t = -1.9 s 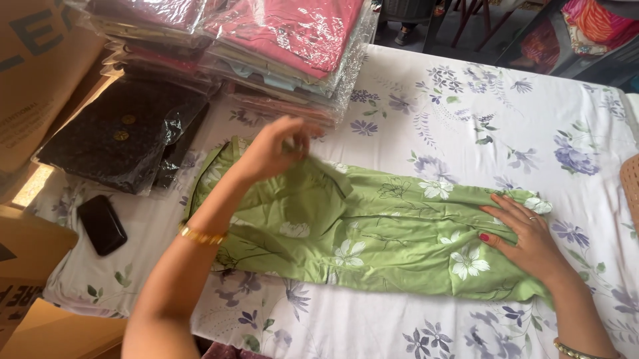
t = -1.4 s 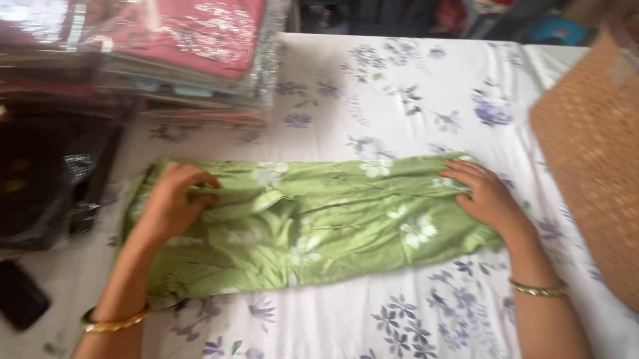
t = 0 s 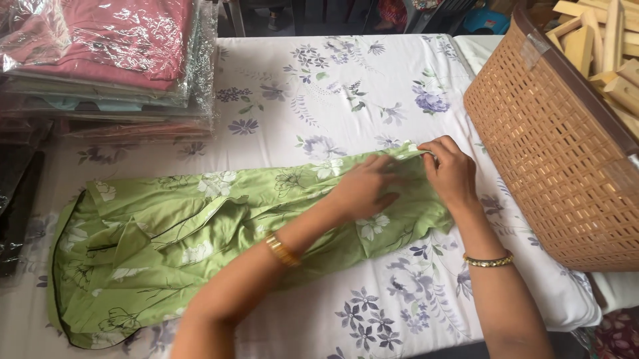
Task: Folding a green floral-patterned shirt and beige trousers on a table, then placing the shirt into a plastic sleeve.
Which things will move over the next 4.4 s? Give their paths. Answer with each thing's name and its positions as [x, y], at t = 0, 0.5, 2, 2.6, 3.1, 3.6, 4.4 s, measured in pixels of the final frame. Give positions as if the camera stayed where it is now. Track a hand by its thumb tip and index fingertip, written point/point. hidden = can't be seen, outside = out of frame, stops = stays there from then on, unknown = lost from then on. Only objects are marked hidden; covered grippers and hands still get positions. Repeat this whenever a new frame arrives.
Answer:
green floral shirt: [250, 227] [252, 229] [257, 220] [227, 235] [225, 238] [227, 235] [169, 256]
left hand: [392, 198]/[401, 185] [393, 158]/[409, 143] [382, 205]/[391, 178] [336, 200]/[334, 173] [315, 213]/[314, 180] [317, 200]/[316, 171] [139, 311]/[126, 274]
right hand: [423, 157]/[419, 151] [392, 179]/[388, 169] [408, 187]/[416, 170] [363, 211]/[355, 192] [332, 238]/[321, 203] [365, 191]/[368, 169] [180, 218]/[158, 198]

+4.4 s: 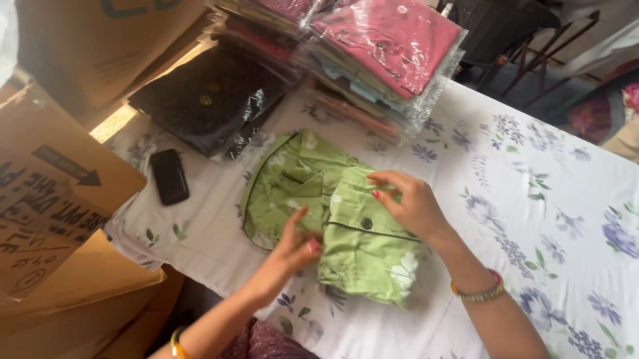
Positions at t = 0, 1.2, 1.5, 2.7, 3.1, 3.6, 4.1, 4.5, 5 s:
green floral shirt: [337, 214] [316, 206] [341, 191] [445, 260] [438, 259] [440, 259] [444, 255] [453, 248] [460, 257]
left hand: [314, 240]/[309, 208] [263, 208]/[246, 179] [296, 192]/[291, 168] [422, 182]/[426, 178] [425, 173]/[425, 164] [424, 178]/[436, 170] [422, 178]/[431, 161] [394, 208]/[408, 194] [404, 219]/[441, 202]
right hand: [373, 195]/[369, 172] [299, 139]/[306, 127] [414, 141]/[415, 132] [546, 262]/[538, 253] [529, 234]/[520, 231] [524, 232]/[523, 226] [519, 235]/[543, 216] [520, 295]/[530, 261] [519, 303]/[519, 258]

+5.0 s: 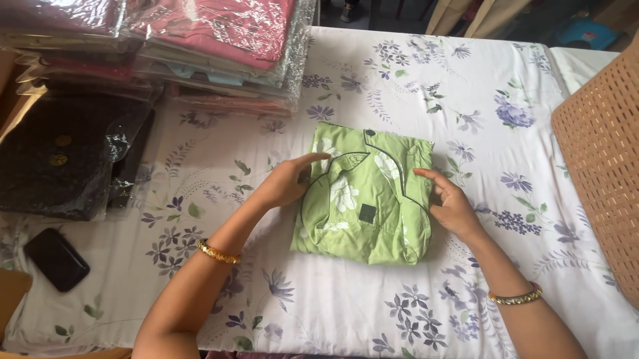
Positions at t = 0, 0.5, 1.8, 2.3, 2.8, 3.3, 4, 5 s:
green floral shirt: [364, 195] [360, 193] [355, 195] [354, 196] [354, 195] [359, 199] [359, 198] [365, 181]
left hand: [303, 185]/[327, 153] [303, 185]/[316, 167] [299, 198]/[308, 180] [300, 204]/[310, 176] [287, 188]/[303, 165] [300, 164]/[301, 147] [334, 139]/[333, 121] [348, 154]/[349, 121]
right hand: [429, 209]/[413, 171] [429, 203]/[421, 179] [401, 212]/[409, 181] [400, 220]/[406, 183] [412, 213]/[410, 183] [420, 175]/[434, 152] [399, 151]/[414, 134] [381, 159]/[391, 127]

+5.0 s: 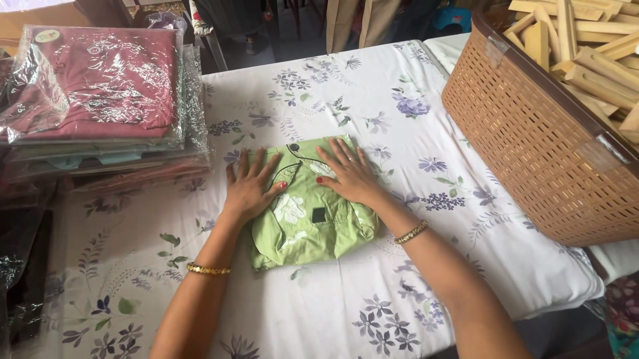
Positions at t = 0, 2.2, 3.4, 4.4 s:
green floral shirt: [312, 204] [320, 197] [306, 224] [312, 210]
clear plastic sleeve: hidden hidden outside [177, 268]
right hand: [318, 181]/[320, 147] [358, 218]/[356, 199] [342, 254]/[332, 239] [355, 210]/[364, 172]

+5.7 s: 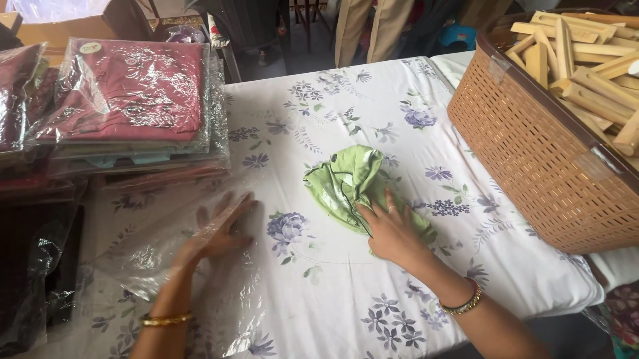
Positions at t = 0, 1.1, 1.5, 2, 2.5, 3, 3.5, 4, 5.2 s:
green floral shirt: [357, 189] [440, 136] [376, 200] [370, 216] [336, 237] [413, 148] [470, 133] [402, 169] [412, 236]
clear plastic sleeve: [185, 259] [334, 182] [314, 162] [289, 156] [344, 152] [397, 101] [348, 191] [320, 189] [323, 175]
left hand: [252, 243]/[253, 199] [359, 147]/[350, 136] [320, 136]/[323, 127] [319, 153]/[323, 135] [354, 143]/[349, 138] [352, 107]/[350, 102] [286, 186]/[295, 181] [336, 216]/[344, 180] [347, 200]/[351, 188]
right hand: [375, 238]/[362, 202] [456, 174]/[467, 139] [422, 212]/[400, 182] [408, 225]/[380, 203] [374, 241]/[342, 219] [431, 178]/[431, 148] [487, 166]/[499, 131] [436, 182]/[430, 150] [456, 242]/[422, 220]

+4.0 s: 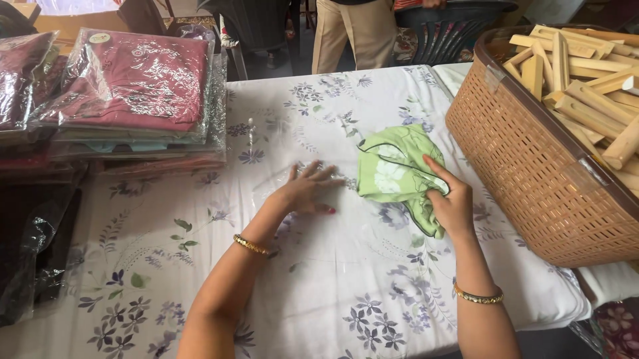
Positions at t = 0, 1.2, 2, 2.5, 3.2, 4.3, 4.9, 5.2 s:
green floral shirt: [401, 175] [408, 241] [399, 221] [377, 214] [377, 215] [354, 174] [337, 180] [336, 180]
clear plastic sleeve: [319, 189] [324, 175] [314, 173] [313, 167] [278, 177] [359, 144] [299, 126] [297, 124]
left hand: [334, 217]/[344, 182] [346, 202]/[350, 190] [333, 166]/[332, 170] [361, 201]/[367, 176] [322, 186]/[341, 179] [360, 210]/[397, 187] [313, 147]/[308, 123] [311, 147]/[315, 138]
right hand: [434, 189]/[431, 157] [451, 250]/[419, 226] [435, 238]/[405, 213] [423, 234]/[392, 206] [427, 245]/[396, 216] [383, 214]/[373, 195] [374, 198]/[355, 165] [371, 194]/[353, 162]

